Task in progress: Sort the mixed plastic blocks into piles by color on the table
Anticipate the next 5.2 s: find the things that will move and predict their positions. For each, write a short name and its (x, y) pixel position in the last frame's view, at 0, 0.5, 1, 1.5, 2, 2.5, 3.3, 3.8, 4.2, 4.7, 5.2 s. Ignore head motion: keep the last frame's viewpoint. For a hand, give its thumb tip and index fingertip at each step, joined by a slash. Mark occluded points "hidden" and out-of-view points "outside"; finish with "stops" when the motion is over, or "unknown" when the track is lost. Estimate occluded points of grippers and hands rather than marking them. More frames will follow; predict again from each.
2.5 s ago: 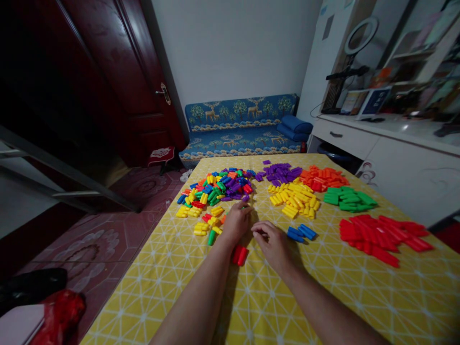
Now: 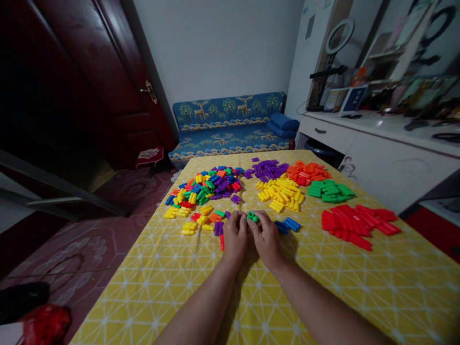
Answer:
pile of red blocks: (356, 222) (356, 222) (348, 227) (342, 231) (357, 238) (345, 236) (345, 236) (351, 235) (365, 239) stops
left hand: (244, 216)/(247, 219) (248, 218)/(251, 215) (248, 219)/(251, 215) (249, 219)/(252, 215) (249, 219)/(252, 216) (250, 220)/(253, 216) (251, 221)/(254, 217) (250, 220)/(254, 216) (250, 220)/(253, 217) (247, 220)/(251, 216) (233, 219)/(232, 210)
right hand: (252, 218)/(247, 216) (318, 199)/(319, 199) unknown

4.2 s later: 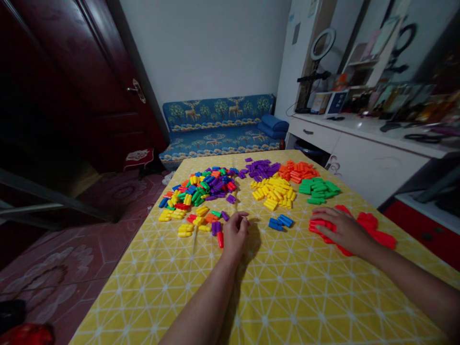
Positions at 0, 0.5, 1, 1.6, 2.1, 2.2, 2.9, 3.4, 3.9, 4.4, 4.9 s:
purple plastic block: (231, 198) (231, 198) (231, 198) (237, 207) (243, 215) (241, 218) hidden hidden hidden hidden hidden
red plastic block: (231, 187) (231, 187) (231, 187) (231, 187) (231, 187) (231, 187) (231, 187) (231, 187) (231, 187) (235, 188) (232, 202)
left hand: (246, 218)/(248, 215) (242, 219)/(246, 215) (229, 218)/(228, 209) (235, 205)/(239, 202) (239, 207)/(240, 202) (233, 206)/(235, 200) (231, 207)/(236, 204) (227, 196)/(225, 184) (229, 195)/(226, 191) (238, 195)/(235, 184) (232, 203)/(234, 196)
right hand: (317, 226)/(311, 222) (255, 216)/(251, 213) (242, 217)/(241, 211) (245, 214)/(245, 207) (240, 218)/(240, 213) (240, 219)/(242, 215) (238, 213)/(238, 206) (238, 217)/(233, 209) (236, 214)/(234, 208) (244, 214)/(243, 196) (239, 207)/(238, 192)

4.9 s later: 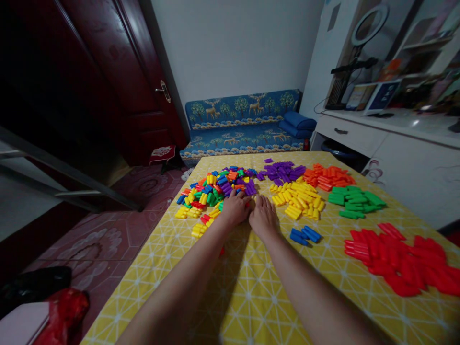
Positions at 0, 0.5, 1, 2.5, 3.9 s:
bunch of purple blocks: hidden (231, 231) (231, 231) hidden (253, 216)
red plastic block: (249, 206) (244, 222) (244, 222) hidden hidden
left hand: (249, 207)/(252, 198) (227, 196)/(223, 188) (236, 212)/(235, 209) (250, 220)/(230, 198) (250, 215)/(248, 202)
right hand: (256, 211)/(256, 195) (250, 211)/(245, 198) (244, 210)/(242, 199) (230, 191)/(228, 199) (258, 217)/(256, 210)

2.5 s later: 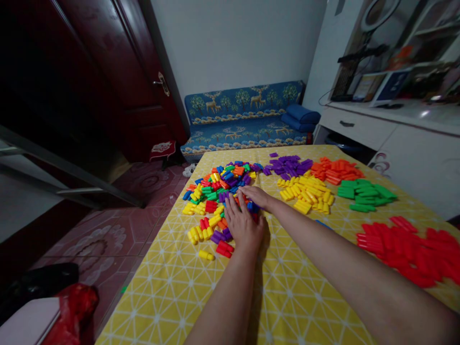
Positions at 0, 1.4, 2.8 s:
bunch of purple blocks: hidden (265, 211) (263, 237)
left hand: (260, 216)/(239, 193) (262, 210)/(258, 197) (257, 213)/(258, 203)
right hand: (239, 186)/(236, 194) (270, 212)/(266, 205) (270, 218)/(263, 212)

